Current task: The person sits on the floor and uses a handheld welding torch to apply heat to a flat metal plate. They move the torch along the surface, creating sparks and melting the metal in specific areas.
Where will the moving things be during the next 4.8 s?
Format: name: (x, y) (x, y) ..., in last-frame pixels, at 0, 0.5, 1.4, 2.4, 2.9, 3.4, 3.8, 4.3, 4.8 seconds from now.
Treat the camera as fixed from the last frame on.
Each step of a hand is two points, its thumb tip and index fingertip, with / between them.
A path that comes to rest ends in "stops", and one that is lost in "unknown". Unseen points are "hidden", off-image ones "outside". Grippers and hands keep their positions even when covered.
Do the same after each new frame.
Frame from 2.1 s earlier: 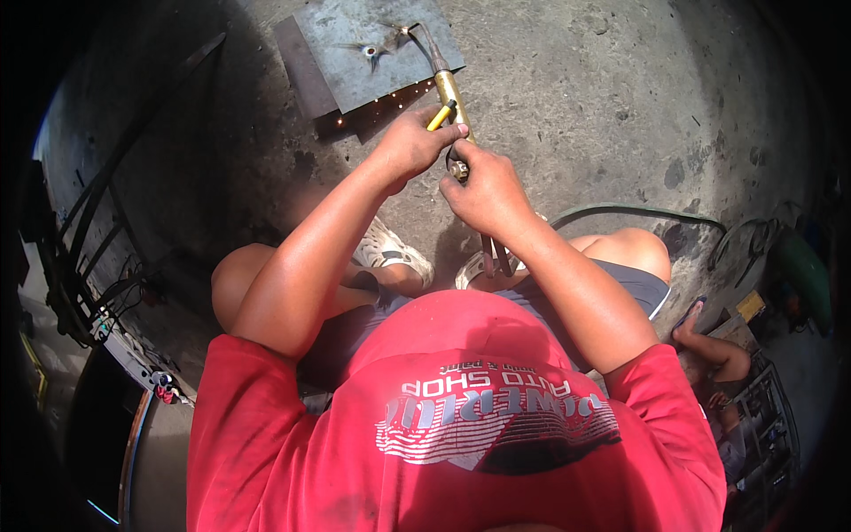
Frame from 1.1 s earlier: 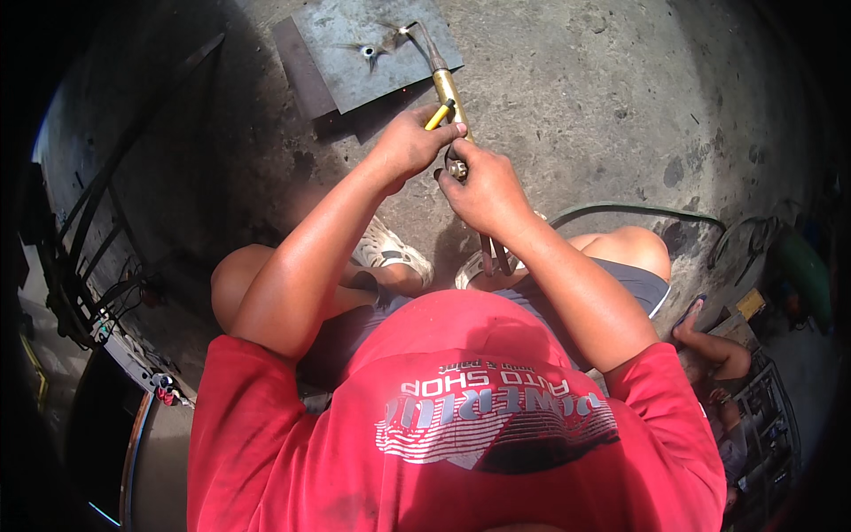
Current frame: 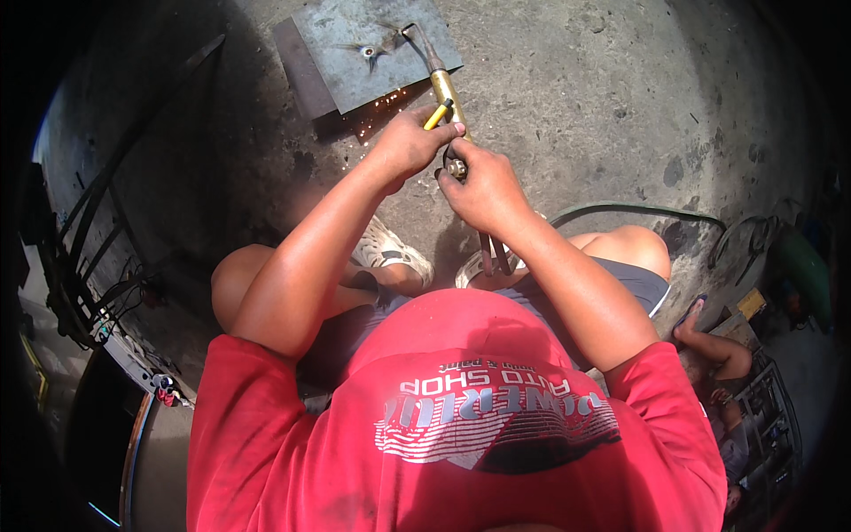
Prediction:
brass gas welding torch: (443, 86) (444, 86) (449, 100) (448, 100) (447, 101) (447, 98) (397, 115) (435, 86) (456, 97)
yellow lighter: (437, 116) (439, 114) (445, 124) (444, 124) (443, 124) (443, 122) (256, 62) (317, 59) (451, 123)
left hand: (464, 129)/(452, 124) (464, 127)/(452, 124) (473, 138)/(459, 138) (472, 137)/(459, 136) (471, 136)/(458, 136) (465, 125)/(453, 133) (226, 42)/(268, 48) (301, 31)/(338, 56) (475, 129)/(467, 141)
right hand: (445, 174)/(456, 157) (444, 171)/(457, 158) (449, 194)/(460, 172) (450, 191)/(459, 175) (451, 191)/(459, 175) (447, 189)/(457, 171) (434, 237)/(440, 218) (444, 209)/(452, 192) (452, 198)/(465, 182)

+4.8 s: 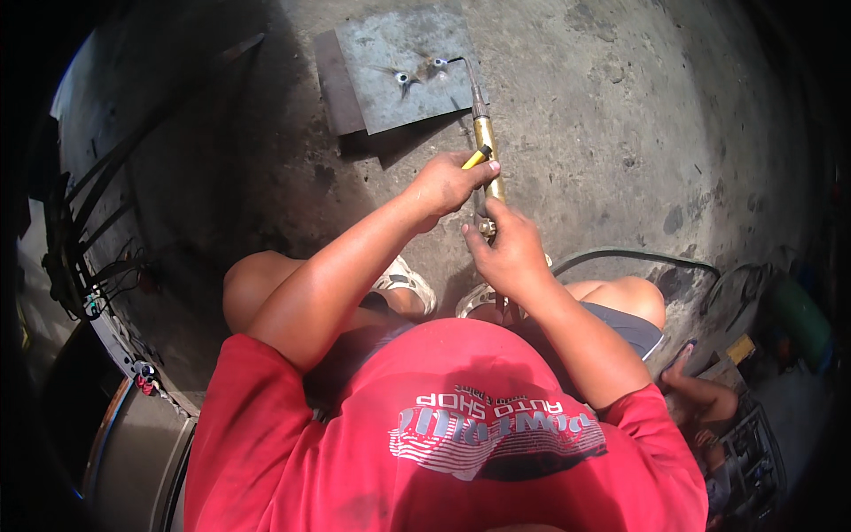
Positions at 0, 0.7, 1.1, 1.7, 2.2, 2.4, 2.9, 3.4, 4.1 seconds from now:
right hand: (470, 229)/(483, 216) (468, 227)/(477, 198) stops

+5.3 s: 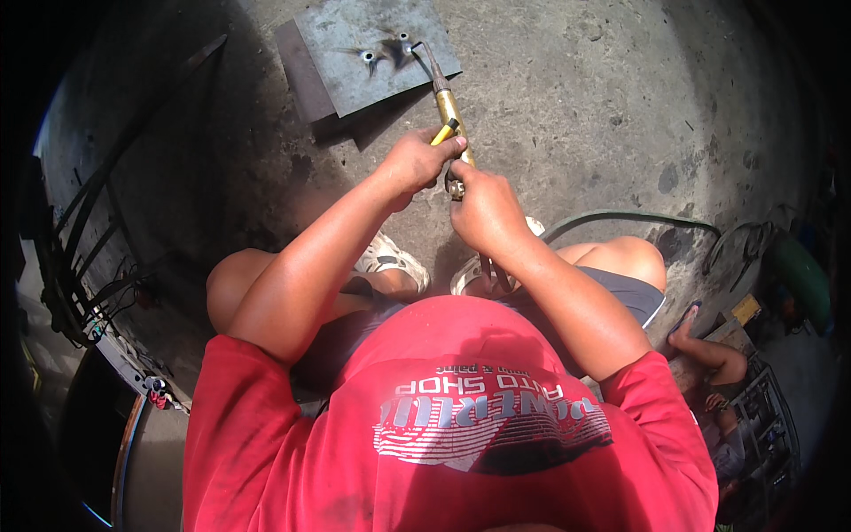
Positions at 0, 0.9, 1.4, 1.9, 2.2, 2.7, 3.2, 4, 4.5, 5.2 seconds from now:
right hand: (464, 201)/(456, 171) (447, 197)/(454, 171) (447, 196)/(453, 172) (447, 195)/(452, 173) (447, 197)/(452, 172) stops

